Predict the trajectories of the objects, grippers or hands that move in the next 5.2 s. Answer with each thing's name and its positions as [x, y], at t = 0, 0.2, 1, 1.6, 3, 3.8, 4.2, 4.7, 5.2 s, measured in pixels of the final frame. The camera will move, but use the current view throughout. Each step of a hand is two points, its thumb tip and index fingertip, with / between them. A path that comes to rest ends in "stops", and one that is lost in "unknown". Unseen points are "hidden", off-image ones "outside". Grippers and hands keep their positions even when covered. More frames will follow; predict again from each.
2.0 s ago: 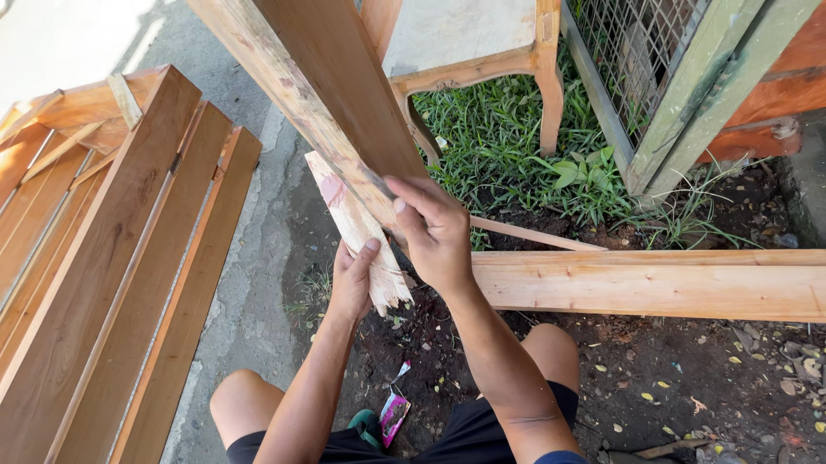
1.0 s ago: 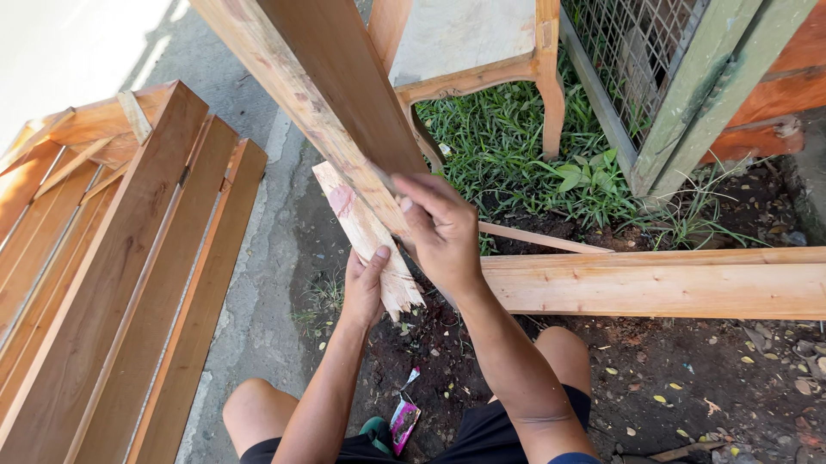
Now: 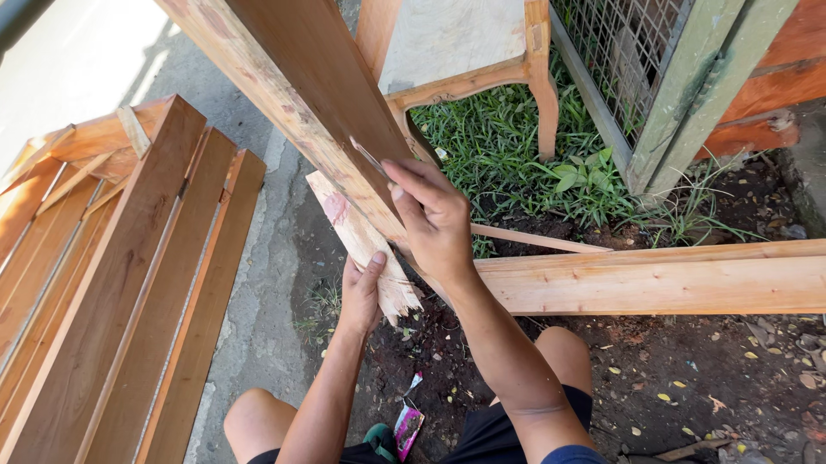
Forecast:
small metal knife blade: [378, 166] [374, 170] [348, 128] [350, 138] [328, 111] [331, 84] [329, 81] [340, 95] [330, 55]
right hand: [394, 192]/[387, 166] [390, 190]/[382, 166] [370, 162]/[359, 131] [371, 163]/[358, 134] [357, 145]/[344, 115] [360, 121]/[343, 86] [361, 126]/[340, 92] [362, 125]/[347, 93] [359, 92]/[343, 55]

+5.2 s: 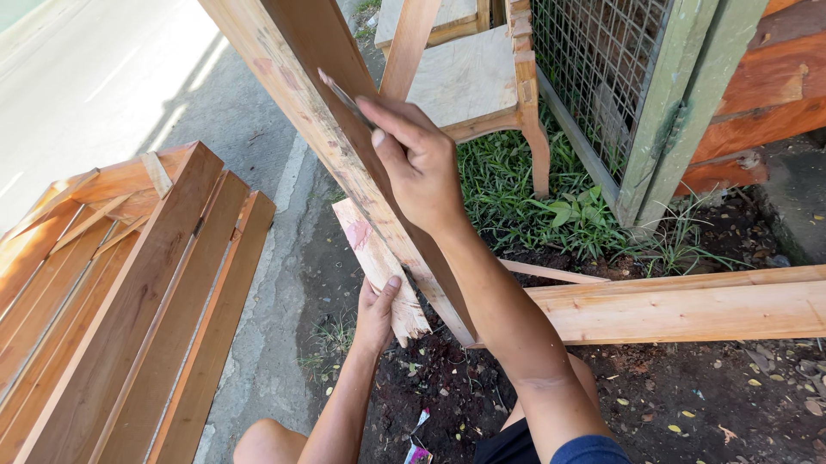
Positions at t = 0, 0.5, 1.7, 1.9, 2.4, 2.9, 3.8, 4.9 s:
wood scrap with pink putty: [379, 271] [380, 269] [378, 266] [380, 264] [387, 263] [413, 255] [435, 250] [440, 250]
small metal knife blade: [352, 104] [340, 85] [333, 76] [325, 82] [346, 90] [408, 56] [426, 46] outside
left hand: [394, 278]/[390, 262] [395, 278]/[391, 261] [392, 275]/[390, 257] [394, 273]/[391, 256] [399, 272]/[396, 253] [424, 267]/[421, 244] [445, 261]/[447, 239] [448, 263]/[449, 240]
right hand: [376, 134]/[363, 104] [365, 126]/[349, 94] [362, 111]/[347, 80] [356, 118]/[338, 90] [379, 114]/[357, 88] [422, 68]/[373, 54] [479, 71]/[434, 49] outside

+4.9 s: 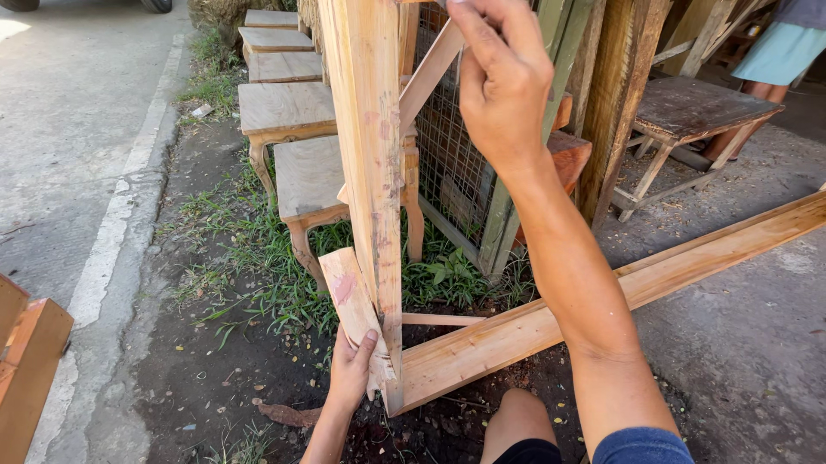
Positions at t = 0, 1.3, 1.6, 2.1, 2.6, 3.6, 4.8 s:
wood scrap with pink putty: [357, 321] [347, 317] [346, 318] [325, 331] outside outside outside
small metal knife blade: [447, 4] hidden hidden [491, 311] [514, 403] [483, 446] [558, 356]
left hand: [372, 331]/[362, 310] [363, 331]/[355, 312] [362, 332]/[353, 312] [348, 350]/[340, 328] outside outside outside
right hand: [476, 39]/outside [502, 45]/[495, 6] [511, 33]/outside [492, 296]/[495, 285] [496, 402]/[493, 409] [477, 441]/[475, 425] [550, 360]/[553, 357]

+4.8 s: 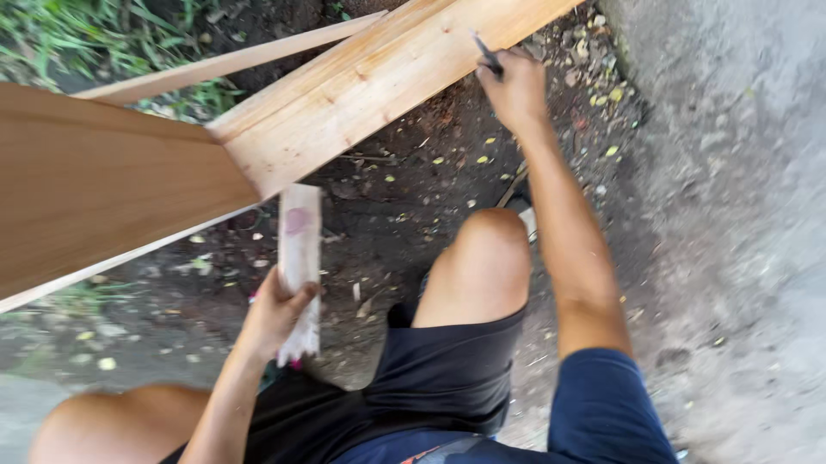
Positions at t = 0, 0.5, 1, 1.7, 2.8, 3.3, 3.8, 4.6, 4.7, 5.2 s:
wood scrap with pink putty: [299, 271] [337, 286] [337, 245] [353, 204] [321, 206] [324, 204] [326, 203] [323, 205] [322, 205] [306, 214]
small metal knife blade: [492, 61] [435, 33] [408, 80] [354, 178] [433, 129] [435, 131] [417, 132] [410, 145] [427, 145] [390, 180]
left hand: [311, 286]/[303, 271] [358, 299]/[344, 285] [356, 260]/[341, 241] [364, 235]/[354, 214] [335, 233]/[321, 219] [338, 233]/[324, 222] [339, 232]/[326, 218] [337, 235]/[325, 222] [336, 233]/[323, 221] [323, 245]/[310, 231]
right hand: [480, 69]/[484, 63] [442, 27]/[447, 24] [443, 122]/[437, 109] [383, 197]/[363, 177] [443, 148]/[435, 130] [441, 146]/[428, 126] [421, 153]/[416, 129] [424, 161]/[416, 140] [429, 159]/[429, 139] [398, 168]/[401, 157]

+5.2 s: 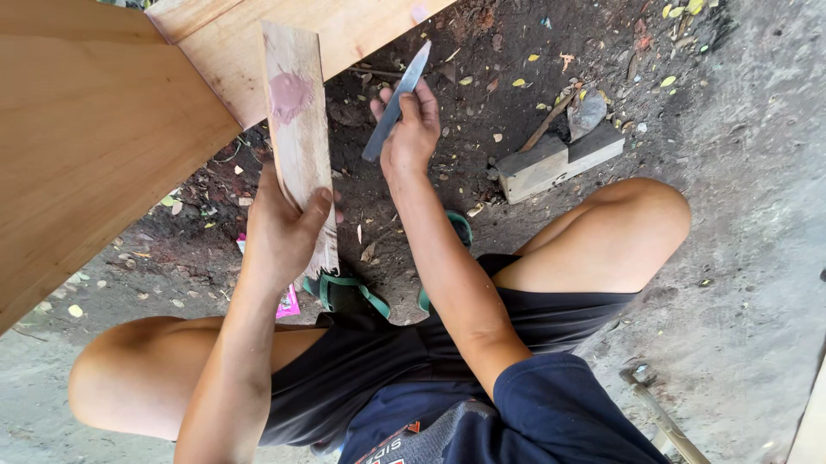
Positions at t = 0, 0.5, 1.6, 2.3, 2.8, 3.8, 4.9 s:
wood scrap with pink putty: [301, 150] [285, 144] [291, 156] [285, 148] [292, 143] [279, 149] [300, 141]
small metal knife blade: [396, 102] [393, 92] [392, 75] [415, 68] [431, 64] [391, 82] [445, 49]
left hand: [324, 190]/[306, 171] [315, 189]/[296, 163] [319, 200]/[302, 176] [315, 189]/[296, 164] [318, 187]/[298, 156] [307, 187]/[288, 164] [326, 183]/[304, 160]
right hand: [408, 87]/[412, 72] [408, 78]/[404, 55] [409, 52]/[400, 36] [410, 105]/[426, 85] [434, 91]/[427, 59] [387, 73]/[402, 54] [447, 66]/[438, 44]

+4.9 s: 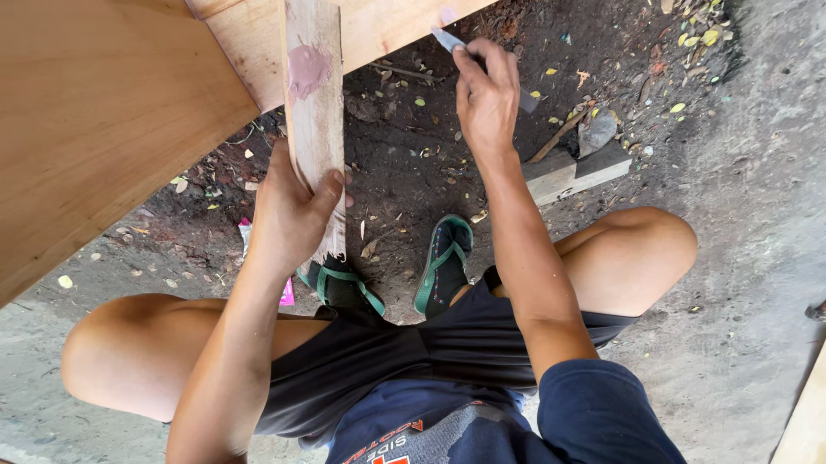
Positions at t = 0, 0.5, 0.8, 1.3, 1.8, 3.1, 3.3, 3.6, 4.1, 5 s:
wood scrap with pink putty: [315, 129] [295, 132] [266, 135] [276, 137] [284, 131] [297, 136] [292, 134] [296, 134] [301, 130] [332, 127]
small metal knife blade: [465, 53] [401, 108] [387, 88] [375, 70] [446, 61] [454, 50] [435, 45] [470, 34] [488, 45] [362, 93]
left hand: [336, 173]/[317, 148] [320, 175]/[301, 148] [303, 182]/[283, 152] [307, 189]/[286, 159] [312, 187]/[292, 159] [322, 189]/[302, 161] [321, 189]/[301, 160] [323, 186]/[303, 158] [328, 183]/[310, 160] [350, 165]/[337, 132]
right hand: [464, 70]/[458, 48] [413, 98]/[420, 74] [403, 77]/[410, 50] [403, 52]/[412, 31] [437, 89]/[450, 60] [458, 96]/[462, 59] [441, 91]/[441, 58] [477, 70]/[477, 36] [488, 55]/[477, 24] [394, 119]/[376, 89]

